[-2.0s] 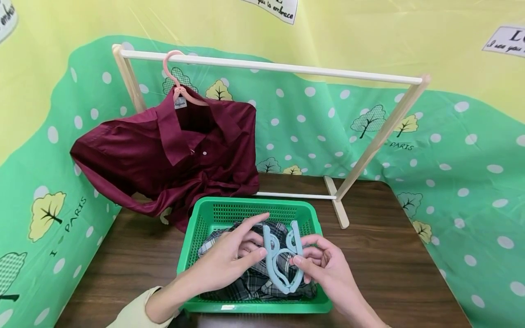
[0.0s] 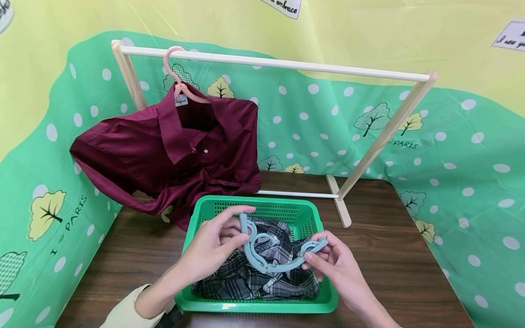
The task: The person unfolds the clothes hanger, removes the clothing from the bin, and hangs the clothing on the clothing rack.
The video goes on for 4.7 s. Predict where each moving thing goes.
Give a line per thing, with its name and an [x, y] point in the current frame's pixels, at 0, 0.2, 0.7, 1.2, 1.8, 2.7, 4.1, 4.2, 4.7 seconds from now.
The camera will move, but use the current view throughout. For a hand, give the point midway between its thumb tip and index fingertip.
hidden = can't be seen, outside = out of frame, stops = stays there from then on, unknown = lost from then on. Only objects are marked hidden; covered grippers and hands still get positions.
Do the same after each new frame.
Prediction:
light blue folding hanger: [272, 268] [272, 268] [271, 267] [271, 260] [273, 250] [276, 237] [275, 237] [277, 239] [277, 243]
left hand: [260, 225] [261, 225] [261, 226] [254, 222] [238, 229] [248, 254] stops
right hand: [315, 251] [316, 251] [312, 249] [315, 249] [323, 247] [327, 248] [322, 242] [321, 240] [308, 241]

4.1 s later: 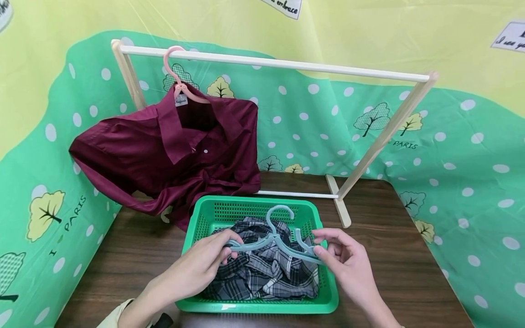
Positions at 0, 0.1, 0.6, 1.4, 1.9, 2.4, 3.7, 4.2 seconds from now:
light blue folding hanger: [276, 238] [277, 239] [277, 244] [273, 240] [268, 232] [266, 226] [276, 239] [284, 237]
left hand: [245, 251] [246, 251] [247, 252] [242, 246] [237, 239] [236, 236] [243, 242] [234, 232]
right hand: [323, 243] [321, 240] [308, 241] [345, 234] [367, 238] [360, 246] [303, 245] [309, 245]

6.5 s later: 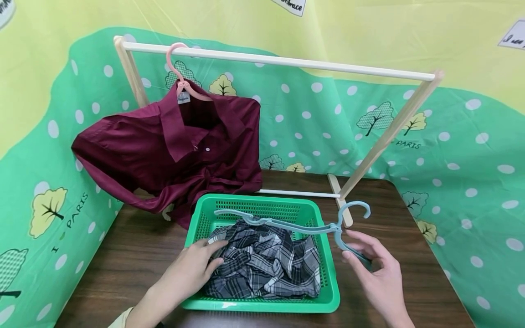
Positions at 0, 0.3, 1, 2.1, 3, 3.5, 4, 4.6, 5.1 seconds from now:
light blue folding hanger: [335, 230] [335, 230] [321, 240] [294, 253] [282, 256] [272, 257] [256, 244] stops
gray plaid shirt: [261, 261] [261, 261] [260, 259] [247, 249] [256, 254] [260, 261] stops
left hand: [234, 254] [227, 247] [225, 224] [295, 261] [280, 257] [271, 259] [258, 248] stops
right hand: [355, 243] [356, 244] [345, 249] [314, 259] [309, 262] [313, 263] [373, 229] [305, 239] [289, 247]

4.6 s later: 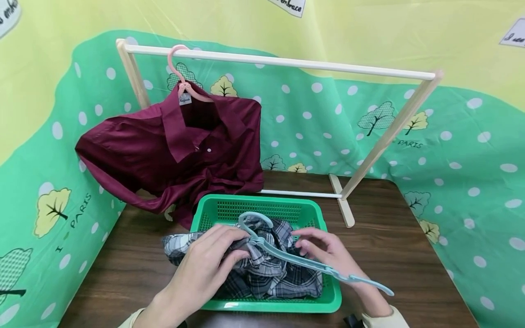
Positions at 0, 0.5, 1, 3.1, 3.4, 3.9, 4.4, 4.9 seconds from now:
light blue folding hanger: [258, 241] [257, 241] [248, 232] [240, 225] [242, 226] [243, 228] [247, 229] [248, 232]
left hand: [258, 245] [258, 247] [248, 236] [242, 230] [243, 231] [245, 232] [249, 234] [251, 238]
right hand: [306, 239] [290, 247] [324, 239] unknown

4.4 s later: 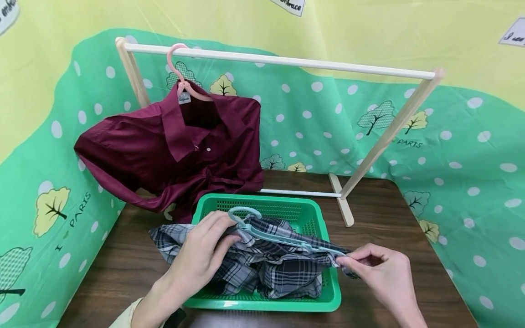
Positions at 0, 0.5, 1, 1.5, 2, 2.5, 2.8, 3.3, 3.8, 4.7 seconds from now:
light blue folding hanger: [246, 228] [247, 231] [256, 234] [248, 230] [249, 230] [250, 231] [256, 234] [264, 231] [270, 219] [267, 223]
left hand: [249, 233] [251, 238] [256, 238] [249, 236] [248, 236] [251, 236] [257, 237] [250, 237] [245, 260] [253, 231]
right hand: [353, 261] [350, 255] [343, 255] [324, 259] [308, 270] [318, 238] [306, 242] [309, 242] [315, 239] [311, 243]

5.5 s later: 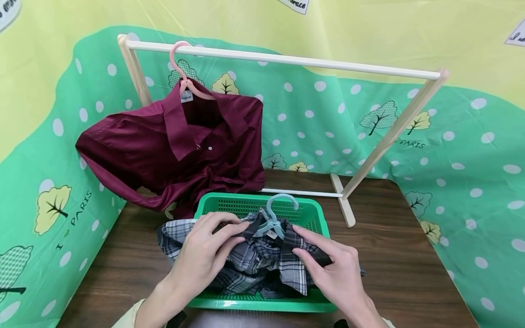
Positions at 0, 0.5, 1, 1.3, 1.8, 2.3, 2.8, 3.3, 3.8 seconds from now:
left hand: [255, 234] [253, 243] [255, 228] [251, 226] [253, 230] [254, 235] [253, 237] [242, 235] [244, 236]
right hand: [302, 240] [304, 238] [302, 242] [300, 244] [303, 248] [299, 247] [303, 240] [311, 245] [315, 246]

